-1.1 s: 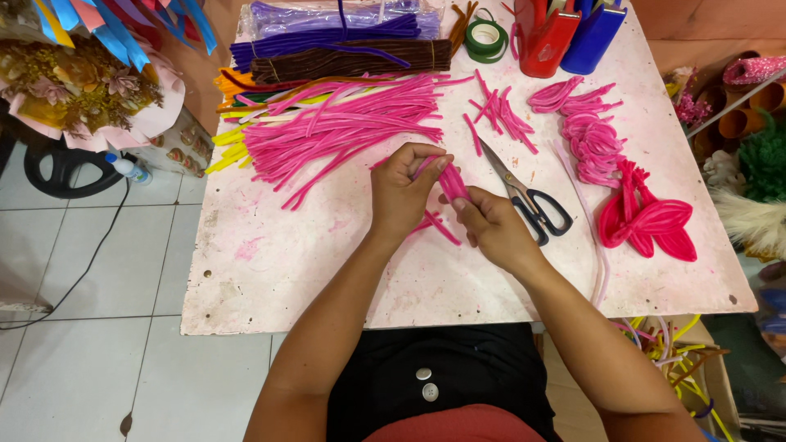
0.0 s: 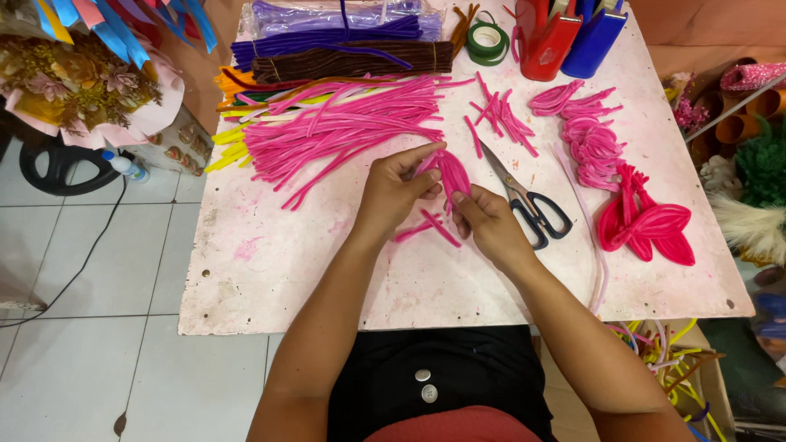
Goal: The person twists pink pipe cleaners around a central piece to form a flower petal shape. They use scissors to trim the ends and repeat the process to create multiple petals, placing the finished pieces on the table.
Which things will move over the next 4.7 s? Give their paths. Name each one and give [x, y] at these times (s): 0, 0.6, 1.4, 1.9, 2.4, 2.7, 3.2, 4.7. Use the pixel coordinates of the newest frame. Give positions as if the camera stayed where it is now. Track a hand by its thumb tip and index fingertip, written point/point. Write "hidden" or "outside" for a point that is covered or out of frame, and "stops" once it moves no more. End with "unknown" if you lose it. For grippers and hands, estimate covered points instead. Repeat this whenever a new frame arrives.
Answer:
pink pipe cleaner petal: [452, 178] [451, 180] [453, 172] [446, 176] [460, 171] [458, 171] [459, 171] [461, 161]
left hand: [439, 174]/[439, 143] [442, 182]/[446, 162] [445, 172]/[452, 165] [447, 167]/[452, 159] [445, 181]/[452, 193] [453, 188]/[455, 194] [453, 187]/[455, 185] [450, 179]/[451, 182]
right hand: [457, 192]/[451, 214] [457, 196]/[449, 216] [459, 188]/[456, 202] [446, 198]/[436, 215] [466, 187]/[458, 207] [463, 188]/[453, 207] [456, 197]/[452, 207] [458, 186]/[450, 198]

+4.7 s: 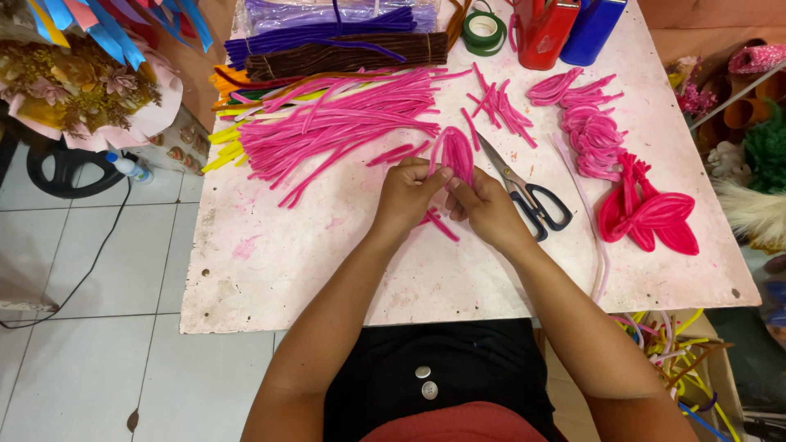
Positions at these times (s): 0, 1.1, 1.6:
left hand: [447, 173]/[448, 176] [458, 171]/[456, 158] [468, 177]/[460, 178]

